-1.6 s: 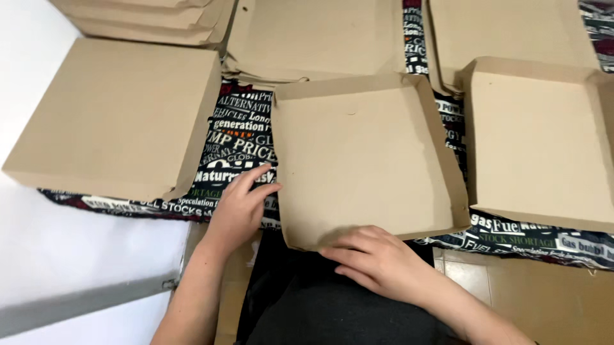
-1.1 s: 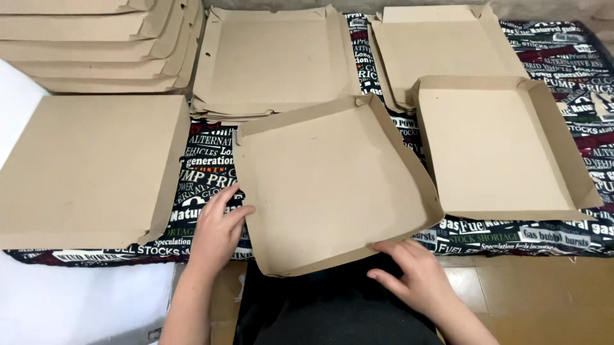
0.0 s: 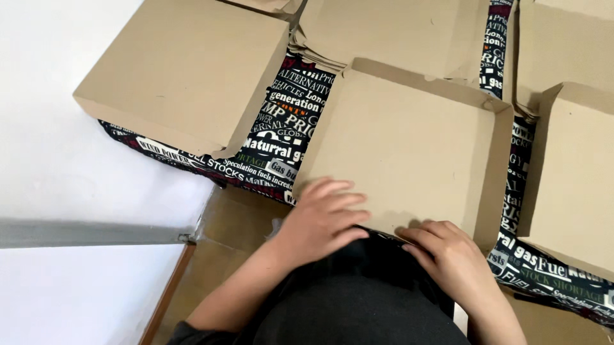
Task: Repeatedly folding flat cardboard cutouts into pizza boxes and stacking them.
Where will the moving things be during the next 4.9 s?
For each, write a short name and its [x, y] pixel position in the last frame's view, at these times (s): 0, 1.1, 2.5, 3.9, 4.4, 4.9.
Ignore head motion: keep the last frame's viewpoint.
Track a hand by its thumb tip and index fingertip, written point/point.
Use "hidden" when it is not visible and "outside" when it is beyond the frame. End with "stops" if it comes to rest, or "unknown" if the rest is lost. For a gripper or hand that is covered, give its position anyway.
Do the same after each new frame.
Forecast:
cardboard pizza box lid: [408, 158] [405, 154] [417, 168] hidden hidden [244, 59]
cardboard pizza box base tray: [580, 177] [580, 177] [580, 177] outside [487, 135] [465, 137]
left hand: [366, 237]/[370, 218] [314, 212]/[318, 188] [324, 210]/[305, 162] unknown
right hand: [404, 251]/[400, 231] [401, 246]/[396, 235] [465, 263]/[478, 234] [530, 239]/[516, 228] [419, 204]/[406, 199] [455, 198]/[456, 174]

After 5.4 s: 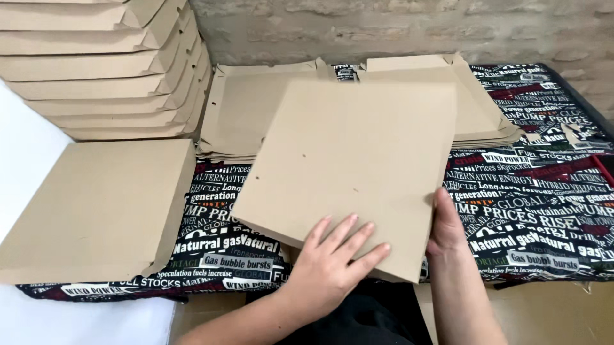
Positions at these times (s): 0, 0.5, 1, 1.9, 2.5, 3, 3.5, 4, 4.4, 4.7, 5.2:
cardboard pizza box lid: [350, 174] [342, 186] [312, 185] [349, 184] [347, 185] [347, 184] [347, 182] [354, 180] [351, 178] stops
left hand: [361, 279]/[384, 246] [261, 191]/[250, 184] [244, 246]/[227, 228] [331, 278]/[284, 223] [324, 271]/[294, 231] [325, 270]/[290, 231] [323, 263]/[289, 230] [324, 267]/[292, 248] [318, 264]/[294, 241] [318, 265]/[297, 255] [308, 264]/[296, 252]
right hand: [442, 195]/[405, 173] [400, 196]/[394, 191] [376, 172]/[379, 153] [413, 157]/[409, 157] [429, 189]/[421, 176] [440, 240]/[444, 187] [429, 233]/[446, 195] [435, 233]/[455, 196] [434, 235]/[457, 196] [432, 240]/[461, 197] [427, 243]/[446, 201]

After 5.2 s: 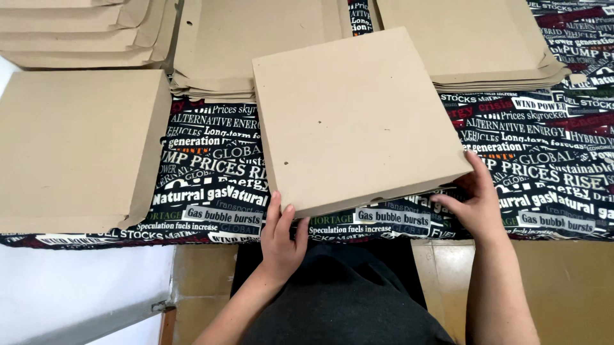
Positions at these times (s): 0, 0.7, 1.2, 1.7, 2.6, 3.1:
left hand: [304, 219]/[291, 208] [295, 213]/[275, 195] [303, 218]/[286, 203] [307, 218]/[289, 201] [305, 221]/[289, 205] [301, 226]/[286, 207]
right hand: [436, 199]/[465, 154] [437, 186]/[455, 155] [443, 187]/[463, 156] [444, 184]/[466, 154] [452, 184]/[470, 158] [445, 185]/[472, 151]

